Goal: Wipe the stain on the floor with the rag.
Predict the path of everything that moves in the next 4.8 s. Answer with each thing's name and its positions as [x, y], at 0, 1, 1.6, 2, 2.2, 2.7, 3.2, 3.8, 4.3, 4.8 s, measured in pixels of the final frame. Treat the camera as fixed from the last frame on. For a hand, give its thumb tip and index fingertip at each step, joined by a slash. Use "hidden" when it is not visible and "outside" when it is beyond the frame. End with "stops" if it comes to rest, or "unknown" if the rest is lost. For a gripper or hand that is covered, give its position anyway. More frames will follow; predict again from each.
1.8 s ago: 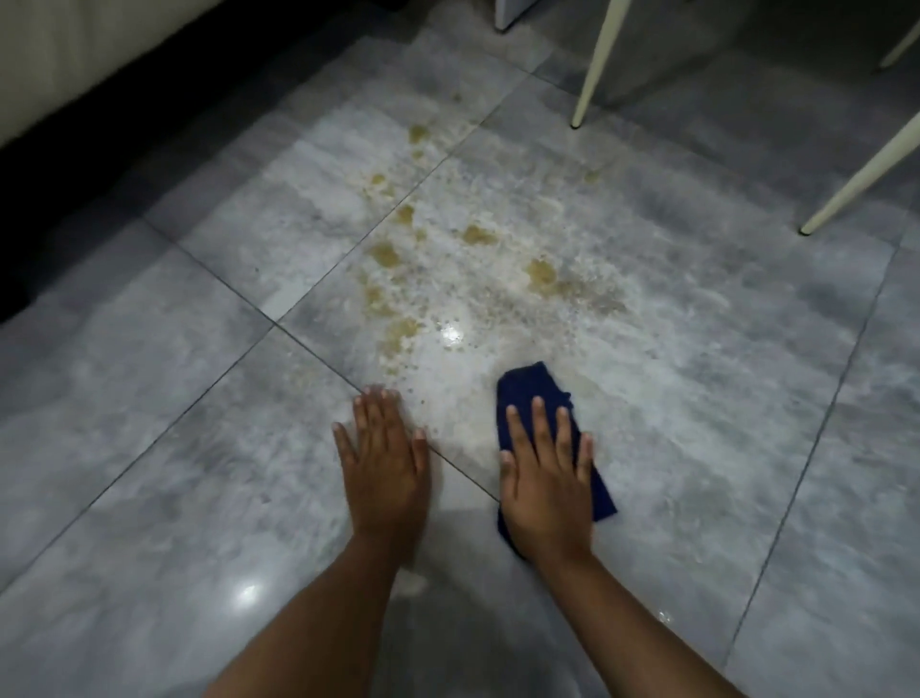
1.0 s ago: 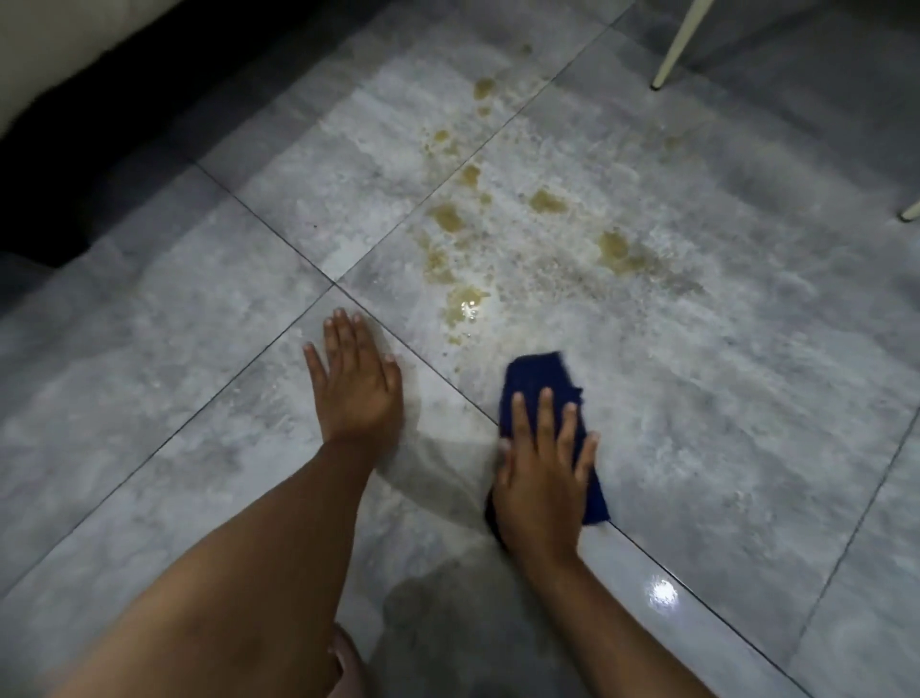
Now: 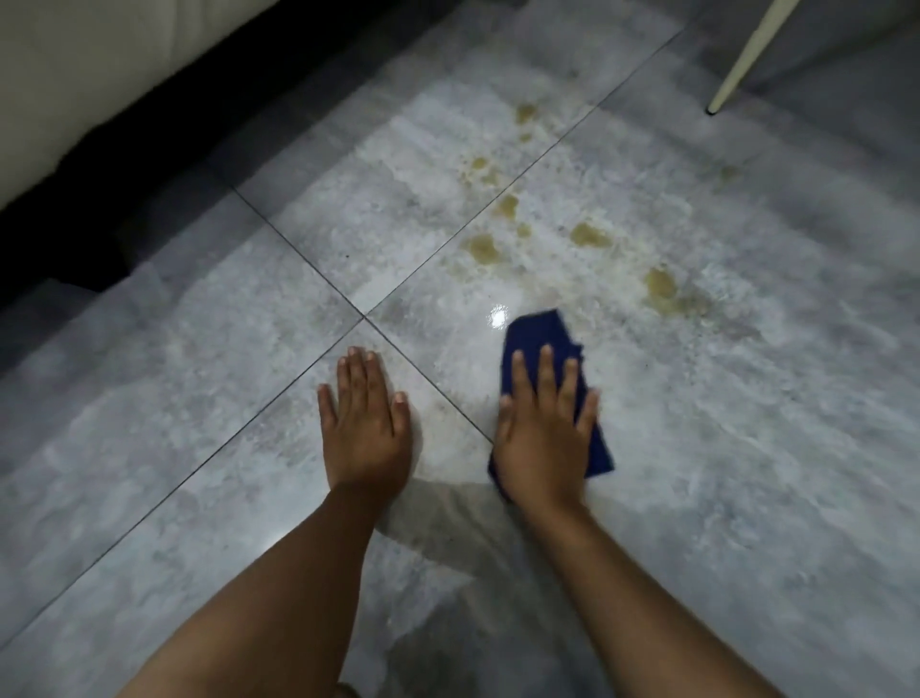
dark blue rag: [549, 406] [497, 291] [565, 296] [611, 291] [613, 294] [655, 238] [725, 278] [716, 201] [784, 200] [738, 215]
left hand: [394, 395]/[365, 354] [395, 314]/[364, 281] [397, 315]/[366, 286] [482, 293]/[453, 257] [523, 269]/[500, 232] [527, 273]/[506, 236] [524, 267]/[501, 230] [532, 216]/[506, 181] [535, 210]/[506, 177] [536, 209]/[506, 177]
right hand: [510, 396]/[524, 355] [465, 293]/[458, 257] [535, 285]/[547, 253] [588, 273]/[609, 241] [582, 282]/[586, 245] [631, 224]/[642, 193] [703, 261]/[726, 232] [697, 181]/[720, 157] [768, 173]/[795, 153] [722, 190]/[749, 167]

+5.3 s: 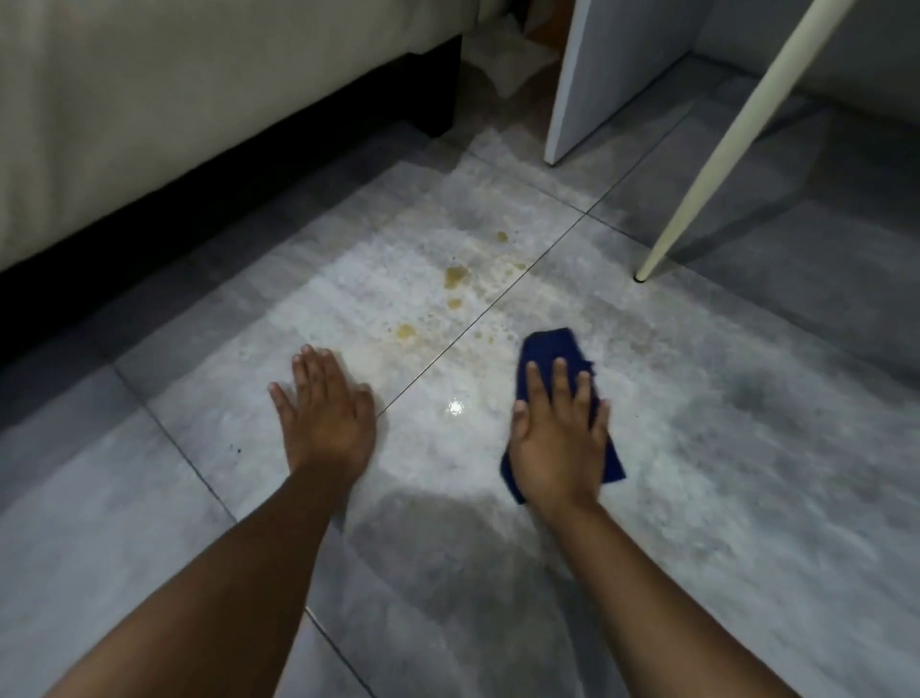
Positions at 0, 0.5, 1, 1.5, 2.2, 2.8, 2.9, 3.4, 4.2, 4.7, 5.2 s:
dark blue rag: [559, 417] [472, 394] [408, 366] [481, 317] [526, 257] [585, 317] [588, 363] [577, 460] [592, 687] outside outside
left hand: [357, 384]/[319, 351] [354, 383]/[318, 350] [354, 382]/[318, 347] [351, 379]/[317, 346] [354, 380]/[319, 346] [353, 385]/[318, 351] [354, 381]/[319, 346] [327, 452]/[298, 410] [452, 542]/[425, 476] [563, 646]/[541, 558] outside/[598, 599]
right hand: [525, 398]/[541, 357] [435, 388]/[439, 347] [375, 370]/[362, 336] [454, 307]/[466, 277] [503, 247]/[513, 224] [560, 294]/[582, 272] [566, 342]/[593, 319] [549, 441]/[575, 406] [551, 668]/[576, 602] outside outside

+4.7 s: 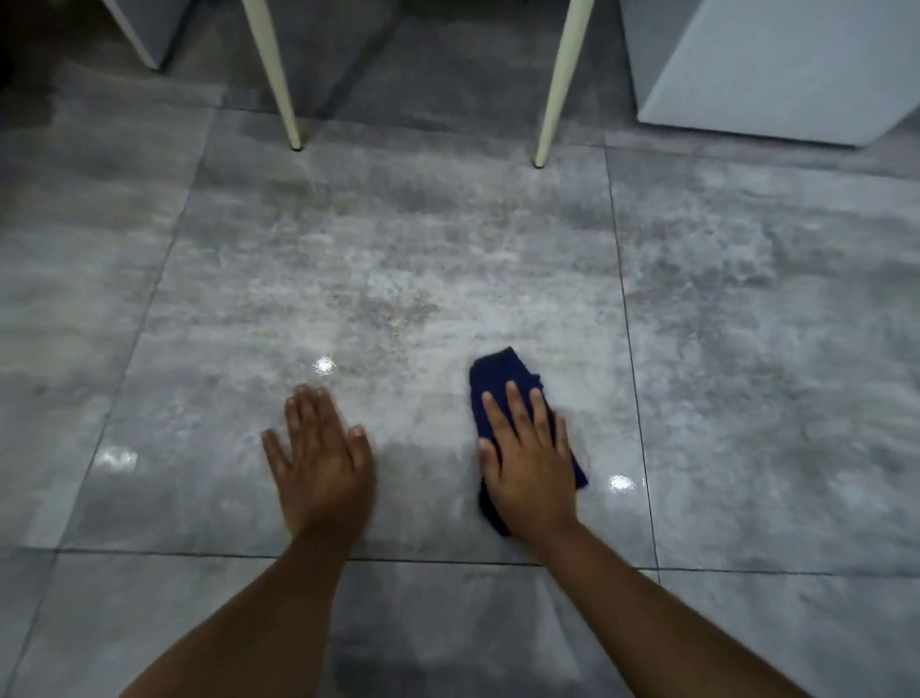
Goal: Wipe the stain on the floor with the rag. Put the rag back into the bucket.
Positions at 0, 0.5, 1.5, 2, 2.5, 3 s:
dark blue rag: [520, 438] [637, 496] [832, 629] outside outside outside
left hand: [353, 433]/[316, 395] [404, 431]/[366, 392] [682, 507]/[632, 439] outside outside outside
right hand: [487, 441]/[492, 398] [606, 506]/[600, 456] [808, 627]/[818, 568] outside unknown

